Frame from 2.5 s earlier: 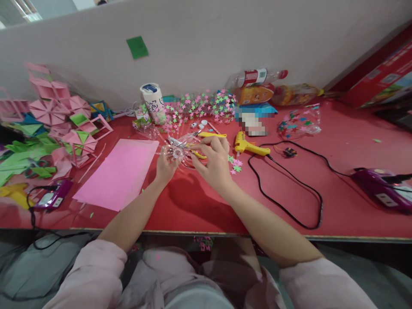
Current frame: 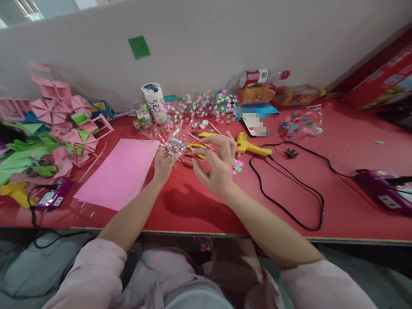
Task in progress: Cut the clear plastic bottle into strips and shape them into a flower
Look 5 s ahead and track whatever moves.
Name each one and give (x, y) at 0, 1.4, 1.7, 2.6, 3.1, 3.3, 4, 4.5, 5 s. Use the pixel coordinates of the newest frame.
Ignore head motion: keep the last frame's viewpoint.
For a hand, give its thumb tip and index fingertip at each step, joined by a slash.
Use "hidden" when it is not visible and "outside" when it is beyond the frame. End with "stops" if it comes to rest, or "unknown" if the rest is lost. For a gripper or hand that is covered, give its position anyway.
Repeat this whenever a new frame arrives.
right hand: (194, 157)/(190, 154) (192, 154)/(187, 153) (192, 155)/(187, 153) (190, 154)/(191, 150) (191, 153)/(191, 150) (192, 153)/(192, 155) (189, 158)/(186, 163) (183, 167)/(182, 176) (191, 154)/(187, 159)

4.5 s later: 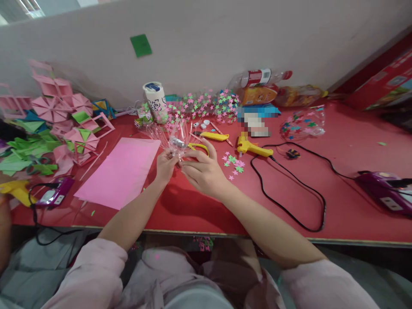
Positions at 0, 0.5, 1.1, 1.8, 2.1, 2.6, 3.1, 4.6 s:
right hand: (185, 167)/(183, 176) (193, 154)/(189, 158) (201, 152)/(195, 146) (194, 154)/(189, 152) (189, 157)/(188, 157) (183, 163)/(179, 170) (191, 154)/(190, 157) (196, 153)/(190, 155)

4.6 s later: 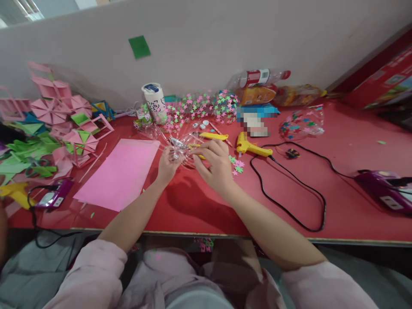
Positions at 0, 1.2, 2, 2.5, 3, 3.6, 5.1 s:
right hand: (195, 154)/(189, 156) (184, 165)/(180, 170) (190, 158)/(186, 161) (202, 150)/(194, 148) (198, 154)/(188, 154) (188, 157)/(186, 159) (190, 157)/(186, 159)

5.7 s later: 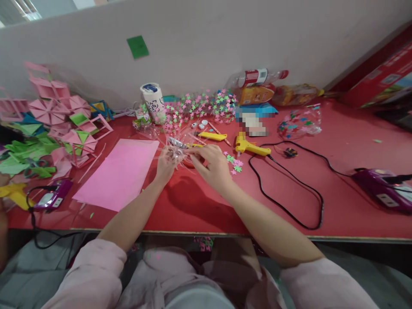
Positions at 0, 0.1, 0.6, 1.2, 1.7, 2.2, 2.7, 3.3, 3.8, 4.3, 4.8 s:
clear plastic bottle top cut into strips: (175, 151) (175, 151) (174, 151) (170, 141) (170, 139) (171, 146) (169, 150) (169, 151) (169, 152) (169, 150) (168, 148)
left hand: (183, 155)/(175, 150) (183, 154)/(175, 150) (183, 153)/(177, 146) (176, 149)/(176, 146) (171, 146)/(174, 144) (170, 150)/(175, 148) (168, 143)/(173, 152) (173, 149)/(172, 157) stops
right hand: (192, 155)/(184, 155) (194, 154)/(186, 154) (204, 148)/(193, 150) (210, 132)/(201, 132) (197, 110)/(189, 116) (193, 117)/(190, 124) (191, 124)/(191, 133) (188, 125)/(184, 130) (184, 133)/(182, 139) (185, 126)/(182, 129) (180, 136)/(179, 133)

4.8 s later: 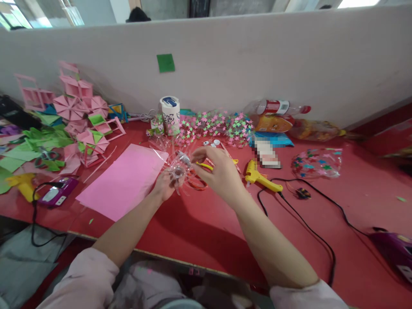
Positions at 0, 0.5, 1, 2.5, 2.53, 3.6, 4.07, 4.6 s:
clear plastic bottle top cut into strips: (178, 169) (174, 153) (178, 148) (177, 171) stops
left hand: (179, 170)/(182, 171) (177, 165)/(178, 170) (176, 157)/(181, 158) (180, 162)/(180, 171) (180, 162)/(180, 171) (182, 165)/(176, 172) (178, 162)/(176, 170) (180, 161)/(176, 170)
right hand: (193, 163)/(192, 160) (221, 144)/(223, 140) (247, 140)/(246, 134) (194, 164)/(191, 165) (193, 164)/(191, 165) (186, 166)/(181, 165) stops

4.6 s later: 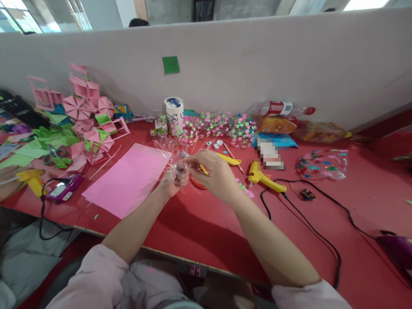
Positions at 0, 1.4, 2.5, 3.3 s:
right hand: (189, 167)/(182, 165) (188, 169)/(186, 173) (200, 161)/(196, 166) (198, 159)/(196, 163)

